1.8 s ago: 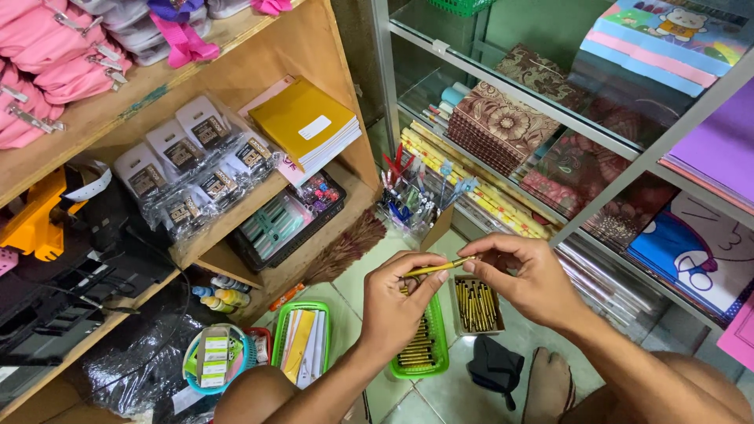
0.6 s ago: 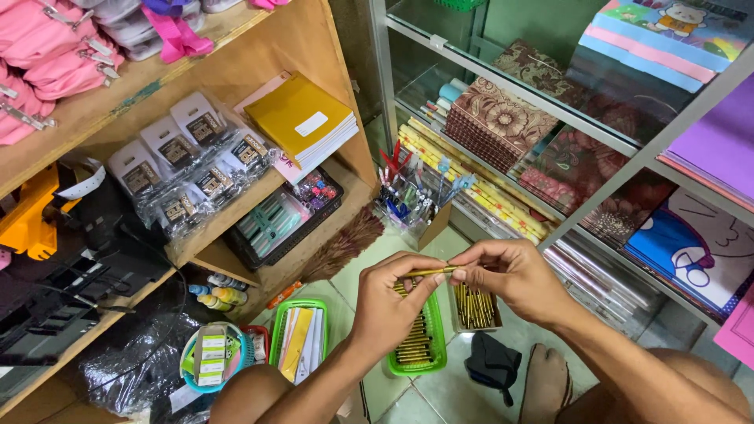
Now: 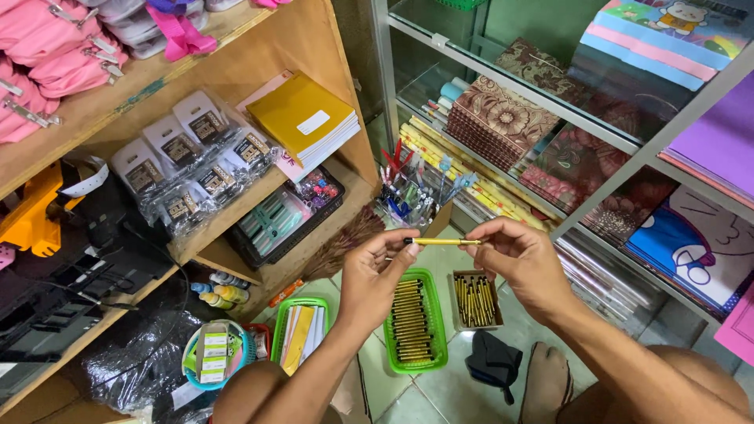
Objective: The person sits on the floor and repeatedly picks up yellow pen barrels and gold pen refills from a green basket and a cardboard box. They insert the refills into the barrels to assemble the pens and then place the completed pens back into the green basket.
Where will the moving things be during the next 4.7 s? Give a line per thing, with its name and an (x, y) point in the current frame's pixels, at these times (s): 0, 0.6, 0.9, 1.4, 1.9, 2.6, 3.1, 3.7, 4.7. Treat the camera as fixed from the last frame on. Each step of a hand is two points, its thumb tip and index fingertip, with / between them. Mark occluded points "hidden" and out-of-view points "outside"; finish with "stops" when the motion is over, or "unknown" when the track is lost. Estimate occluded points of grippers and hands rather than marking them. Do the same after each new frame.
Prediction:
yellow pen with black end: (443, 241) (446, 242) (436, 252) (441, 252) (447, 253) (429, 245) (428, 248) (407, 278) (402, 276)
left hand: (416, 249)/(418, 235) (419, 252)/(422, 237) (432, 260)/(419, 255) (432, 257)/(429, 255) (425, 265)/(426, 256) (431, 269)/(435, 265) (424, 284)/(424, 279) (398, 287)/(397, 282) (381, 299)/(376, 293)
right hand: (474, 251)/(470, 240) (473, 246)/(470, 238) (466, 254)/(462, 246) (467, 254)/(462, 244) (477, 246)/(469, 242) (433, 260)/(433, 251) (430, 262)/(427, 258) (420, 278)/(420, 274) (417, 288)/(417, 284)

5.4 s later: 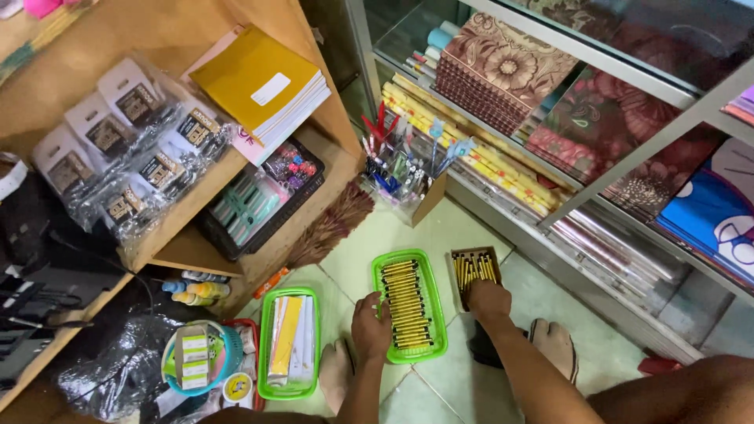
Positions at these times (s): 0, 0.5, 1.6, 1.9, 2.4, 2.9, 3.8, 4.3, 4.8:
yellow pen with black end: hidden (456, 263) (427, 239) (422, 238) (430, 241) (403, 230) (403, 212) (400, 214) (383, 198)
gold pen cap: hidden hidden (452, 230) (445, 228) (452, 231) (504, 193) (470, 217) (463, 222) (481, 199)
left hand: (383, 305)/(379, 294) (403, 282)/(401, 273) (437, 246)/(434, 234) (437, 243)/(432, 238) (434, 245)/(439, 230) (386, 216)/(395, 203) (374, 216)/(377, 200) (375, 215)/(379, 203) (381, 211)/(391, 192)
right hand: (476, 298)/(478, 298) (464, 275)/(472, 274) (449, 237)/(452, 243) (446, 232)/(451, 241) (456, 229)/(459, 238) (514, 194)/(505, 188) (474, 224)/(468, 218) (468, 228)/(461, 221) (483, 209)/(475, 200)

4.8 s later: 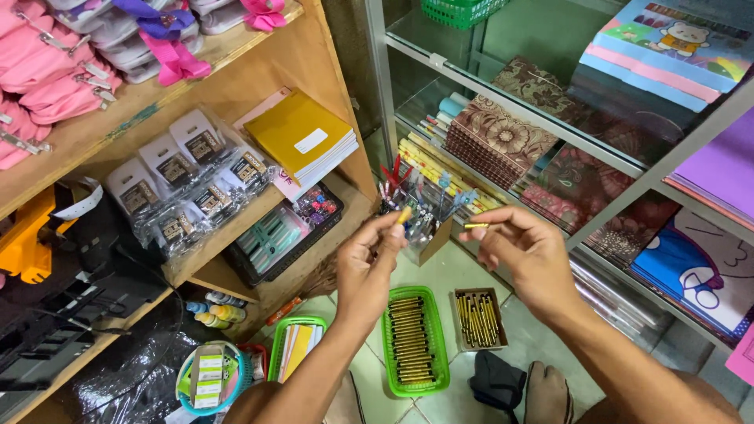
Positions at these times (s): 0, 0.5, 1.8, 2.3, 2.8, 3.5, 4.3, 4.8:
yellow pen with black end: (401, 220) (418, 245) (429, 252) (454, 223) (420, 282) (401, 291) stops
gold pen cap: (476, 225) (470, 229) (452, 250) hidden hidden hidden hidden hidden
left hand: (399, 230)/(406, 216) (431, 252)/(433, 235) (432, 258)/(434, 245) (411, 243)/(412, 225) (405, 289)/(408, 285) (405, 294)/(403, 290) (389, 318)/(381, 309) (390, 317)/(383, 312)
right hand: (478, 232)/(471, 226) (477, 237)/(465, 224) (459, 254)/(449, 248) (478, 224)/(471, 217) (435, 280)/(433, 276) (408, 300)/(408, 291) (423, 307)/(419, 301) (419, 305)/(418, 298)

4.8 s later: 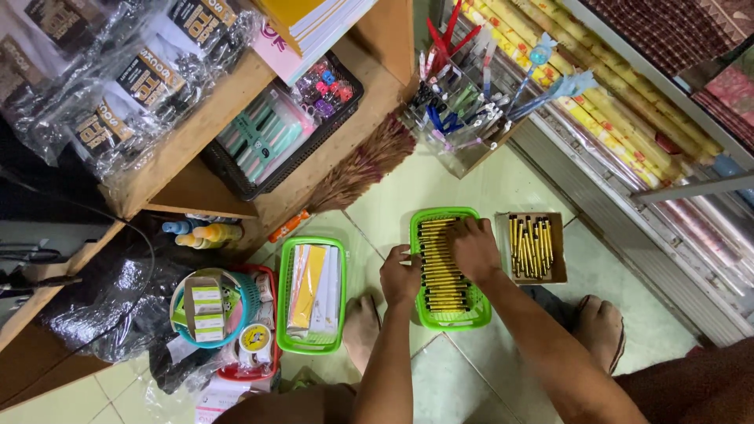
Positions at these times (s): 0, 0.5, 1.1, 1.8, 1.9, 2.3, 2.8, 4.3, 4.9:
yellow pen with black end: hidden hidden hidden hidden hidden (509, 204) (677, 186) (646, 248) (668, 261)
gold pen cap: hidden hidden hidden hidden hidden hidden hidden (689, 232) (723, 246)
left hand: (417, 256)/(407, 248) (417, 257)/(408, 250) (412, 252)/(398, 241) (428, 269)/(420, 251) (428, 270)/(421, 252) (464, 259)/(458, 235) (683, 228)/(688, 185) (665, 259)/(670, 242) (715, 281)/(685, 241)
right hand: (455, 244)/(453, 234) (451, 240)/(454, 236) (456, 236)/(462, 230) (513, 264)/(512, 260) (514, 261)/(514, 260) (518, 215)/(515, 215) (720, 238)/(693, 242) (723, 248)/(693, 183) (735, 252)/(693, 222)

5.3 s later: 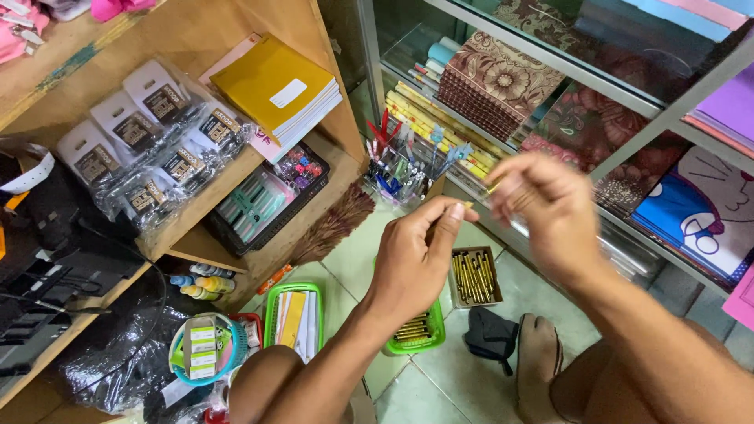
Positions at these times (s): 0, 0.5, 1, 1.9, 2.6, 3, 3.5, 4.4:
yellow pen with black end: (454, 212) (423, 203) (403, 222) (409, 223) (412, 224) (414, 221) (421, 194) (415, 199)
gold pen cap: (494, 187) (483, 180) (451, 202) (458, 198) (458, 200) (460, 195) (479, 183) (468, 192)
left hand: (460, 208)/(469, 216) (431, 206)/(443, 199) (440, 213)/(438, 197) (447, 216)/(443, 194) (444, 210)/(443, 192) (449, 212)/(446, 187) (417, 196)/(428, 179) (403, 194)/(408, 176)
right hand: (501, 184)/(494, 180) (500, 177)/(486, 173) (467, 206)/(454, 196) (464, 204)/(457, 197) (464, 208)/(457, 197) (464, 203)/(459, 193) (483, 190)/(481, 180) (476, 195)/(470, 190)

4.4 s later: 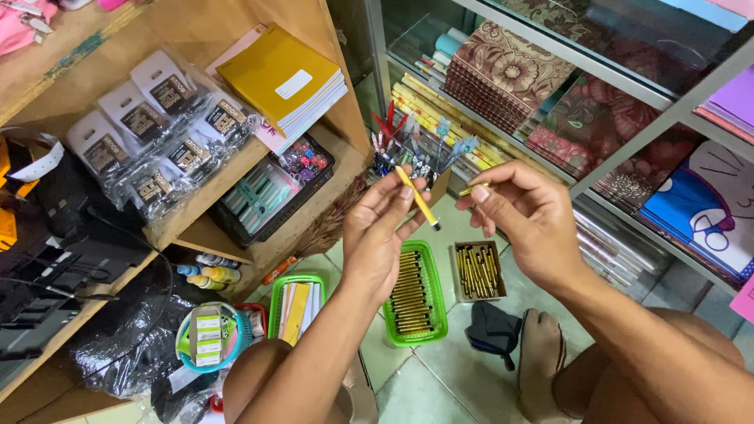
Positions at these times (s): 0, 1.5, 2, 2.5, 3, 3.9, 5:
yellow pen with black end: (417, 197) (419, 198) (421, 198) (429, 200) (428, 206) (427, 214) (441, 214)
gold pen cap: (471, 190) (474, 184) (474, 182) (472, 188) (470, 192) (459, 205) (461, 208)
left hand: (405, 192)/(409, 174) (424, 198)/(422, 191) (433, 204)/(429, 192) (440, 208)/(436, 191) (440, 213)/(438, 196) (437, 220)/(437, 207) (442, 220)/(444, 202)
right hand: (479, 192)/(473, 187) (484, 184)/(478, 181) (485, 185)/(476, 178) (478, 193)/(470, 183) (475, 198)/(465, 194) (468, 205)/(467, 214) (461, 218)/(455, 206)

